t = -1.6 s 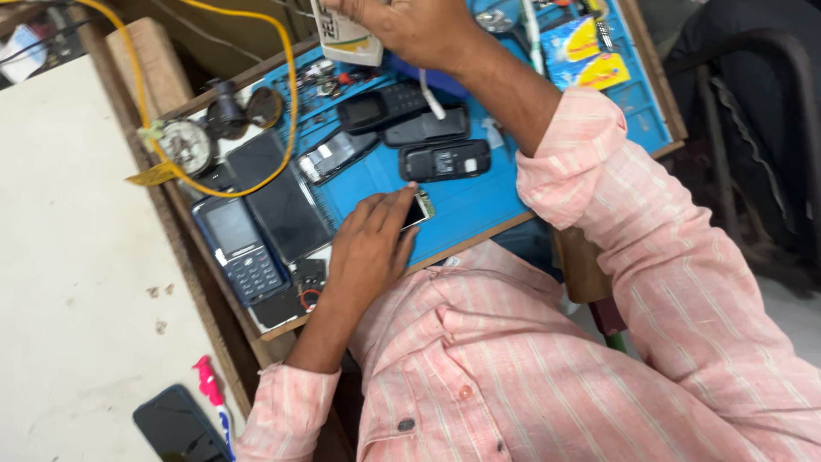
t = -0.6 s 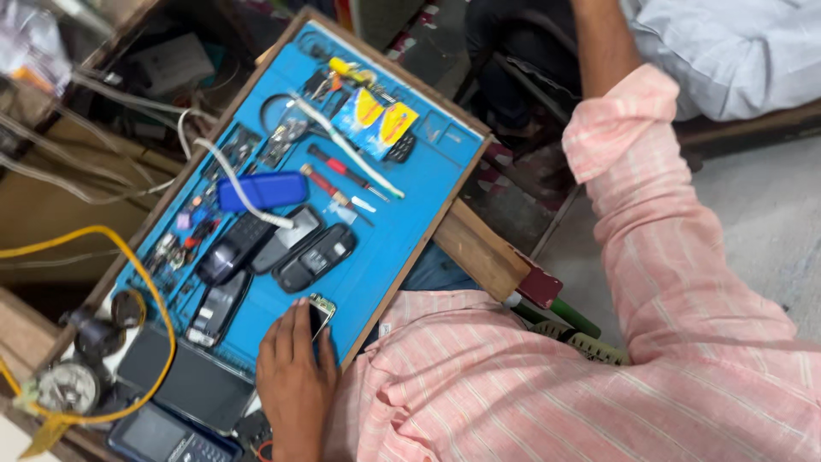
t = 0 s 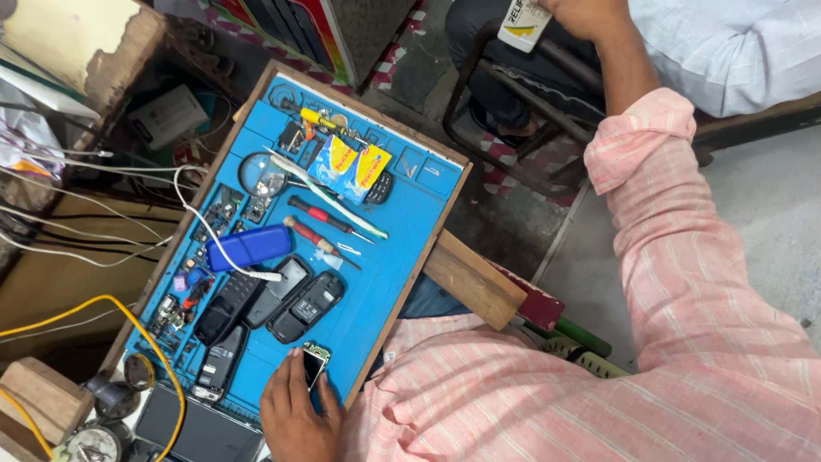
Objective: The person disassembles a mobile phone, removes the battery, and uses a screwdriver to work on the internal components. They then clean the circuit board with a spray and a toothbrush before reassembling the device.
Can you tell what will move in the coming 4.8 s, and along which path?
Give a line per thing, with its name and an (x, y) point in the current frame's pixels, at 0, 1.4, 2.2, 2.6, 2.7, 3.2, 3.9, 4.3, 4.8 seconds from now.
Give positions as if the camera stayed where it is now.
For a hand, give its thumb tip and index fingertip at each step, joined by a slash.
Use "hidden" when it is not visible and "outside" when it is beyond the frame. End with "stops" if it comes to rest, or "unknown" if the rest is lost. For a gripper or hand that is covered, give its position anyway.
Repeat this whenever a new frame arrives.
green phone circuit board: (310, 367) (304, 356) (282, 344) (298, 338) (289, 341) (282, 341) (288, 342) (266, 355) (276, 354)
white and green toothbrush: (328, 196) (328, 196) (328, 196) (321, 192) (313, 196) (306, 295) (308, 290) (315, 275) (311, 291)
left hand: (321, 373)/(296, 349) (316, 366)/(292, 349) (259, 345)/(272, 310) (271, 333)/(283, 298) (269, 336)/(278, 301) (260, 334)/(276, 295) (272, 329)/(292, 294) (248, 345)/(271, 304) (260, 340)/(283, 301)
right hand: (536, 27)/(546, 24) (508, 57)/(509, 52) (324, 220)/(323, 187) (324, 205)/(330, 192) (322, 209)/(324, 197) (323, 297)/(280, 286) (334, 288)/(279, 298) (335, 273)/(289, 282) (330, 286)/(278, 306)

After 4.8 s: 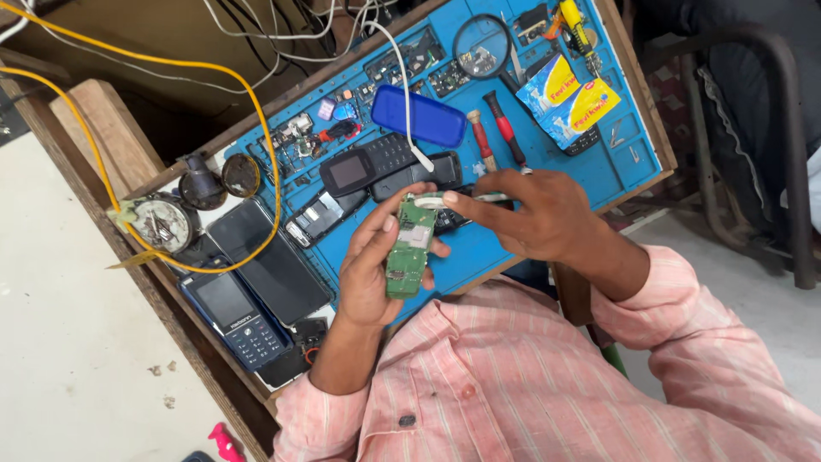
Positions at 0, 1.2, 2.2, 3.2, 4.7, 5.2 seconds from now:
green phone circuit board: (410, 246) (409, 242) (413, 241) (401, 239) (388, 224) (381, 224)
white and green toothbrush: (475, 199) (477, 195) (456, 196) (479, 187) (445, 231) (461, 215)
left hand: (390, 219)/(420, 187) (388, 214)/(417, 185) (390, 211)/(416, 180) (377, 214)/(400, 178) (413, 238)/(379, 190) (407, 240)/(374, 191)
right hand: (488, 203)/(440, 198) (489, 205)/(450, 189) (473, 206)/(429, 189) (477, 184)/(457, 161) (443, 235)/(418, 211) (455, 228)/(437, 209)

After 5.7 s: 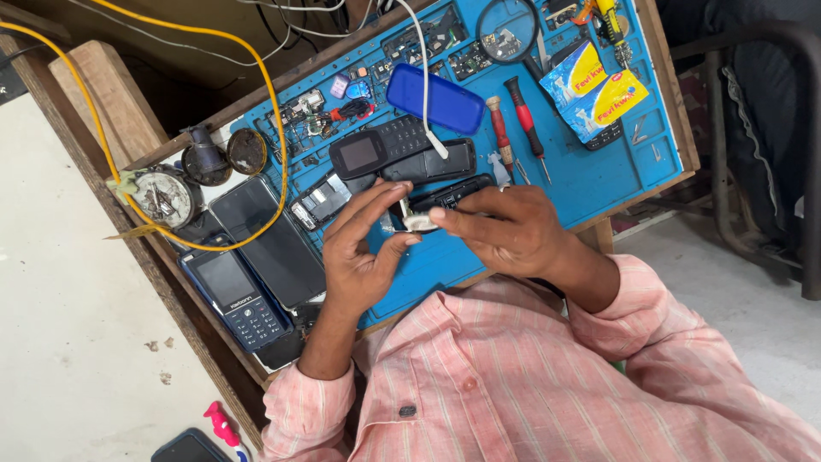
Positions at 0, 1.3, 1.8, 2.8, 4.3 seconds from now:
green phone circuit board: (399, 216) (401, 214) (403, 215) (421, 232) (429, 238)
white and green toothbrush: (455, 225) (473, 209) (475, 199) (498, 213) (508, 221)
left hand: (424, 237)/(402, 187) (423, 223)/(387, 207) (425, 219)/(387, 199) (434, 235)/(416, 192) (447, 256)/(439, 208)
right hand: (454, 230)/(436, 215) (429, 232)/(425, 217) (469, 208)/(450, 167) (457, 224)/(453, 213) (461, 236)/(459, 226)

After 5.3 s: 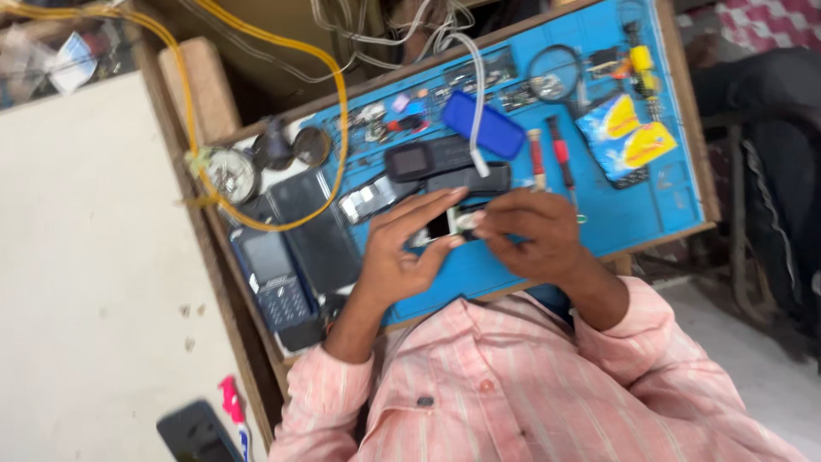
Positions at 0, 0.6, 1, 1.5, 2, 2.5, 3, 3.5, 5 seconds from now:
green phone circuit board: (443, 225) (433, 220) (430, 220) (431, 215) (442, 232) (438, 221) (391, 211) (415, 220) (403, 211)
white and green toothbrush: (520, 219) (504, 220) (500, 223) (492, 229) (508, 223) (513, 222) (573, 181) (490, 221) (485, 246)
left hand: (458, 240)/(457, 192) (449, 236)/(449, 189) (449, 234)/(447, 189) (443, 233)/(444, 187) (452, 256)/(460, 211) (434, 240)/(439, 189) (353, 194)/(378, 151) (377, 192)/(413, 165) (366, 186)/(394, 156)
right hand: (477, 225)/(479, 214) (470, 224)/(470, 211) (467, 223)/(464, 210) (465, 239)/(467, 225) (460, 232)/(466, 202) (462, 228)/(473, 190) (549, 165)/(534, 137) (455, 224)/(437, 217) (437, 255)/(433, 251)

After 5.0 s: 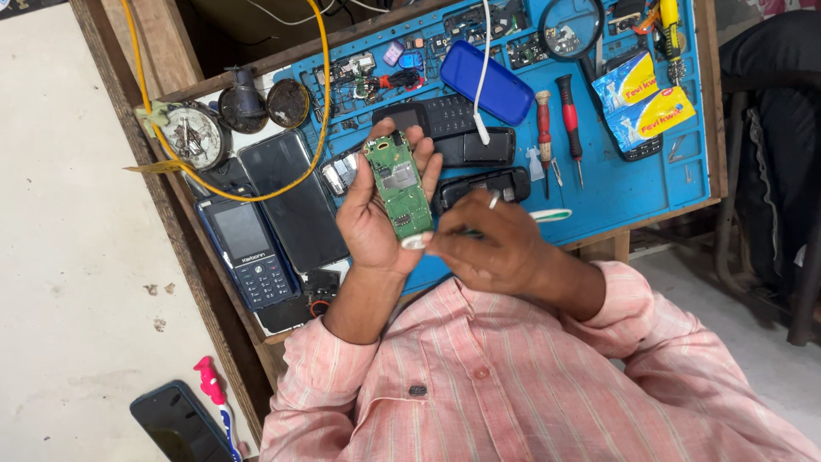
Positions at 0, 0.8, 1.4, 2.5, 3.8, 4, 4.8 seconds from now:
green phone circuit board: (399, 187) (378, 186) (314, 207) (392, 208) (407, 192) (420, 199) (420, 195)
white and green toothbrush: (488, 227) (533, 202) (579, 119) (603, 144) stops
black phone battery: hidden hidden hidden hidden (454, 193) (442, 214) (439, 216)
left hand: (358, 158)/(389, 123) (337, 161)/(361, 124) (265, 190)/(286, 150) (359, 173)/(398, 147) (373, 160)/(420, 135) (385, 164)/(434, 143) (385, 160)/(431, 138)
right hand: (436, 237)/(433, 235) (501, 198)/(497, 192) (548, 131)/(554, 117) (496, 163)/(511, 113) (471, 194)/(455, 182) (451, 215)/(438, 187) (454, 246)/(420, 195)

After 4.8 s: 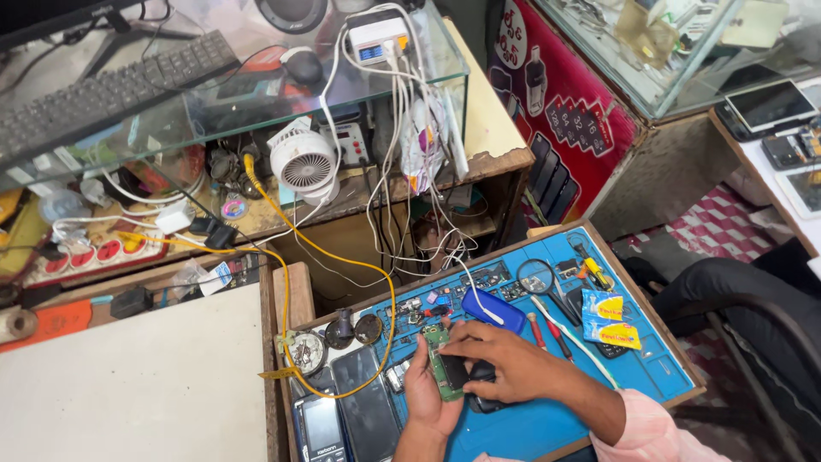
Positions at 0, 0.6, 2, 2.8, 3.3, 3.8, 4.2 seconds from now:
green phone circuit board: (444, 362) (445, 348) (440, 330) (440, 333) (442, 335) (457, 346) (468, 348)
black phone battery: (455, 368) (457, 347) (452, 345) (451, 346) (452, 346) (464, 358) (474, 350)
left hand: (417, 336)/(448, 321) (418, 326)/(451, 308) (418, 330)/(446, 301) (419, 333)/(446, 304) (422, 332)/(445, 302) (441, 329)/(458, 307) (462, 341)/(473, 319)
right hand: (470, 394)/(441, 352) (466, 368)/(456, 328) (464, 368)/(449, 325) (461, 363)/(450, 326) (462, 362)/(449, 325) (469, 364)/(455, 332) (481, 365)/(478, 322)

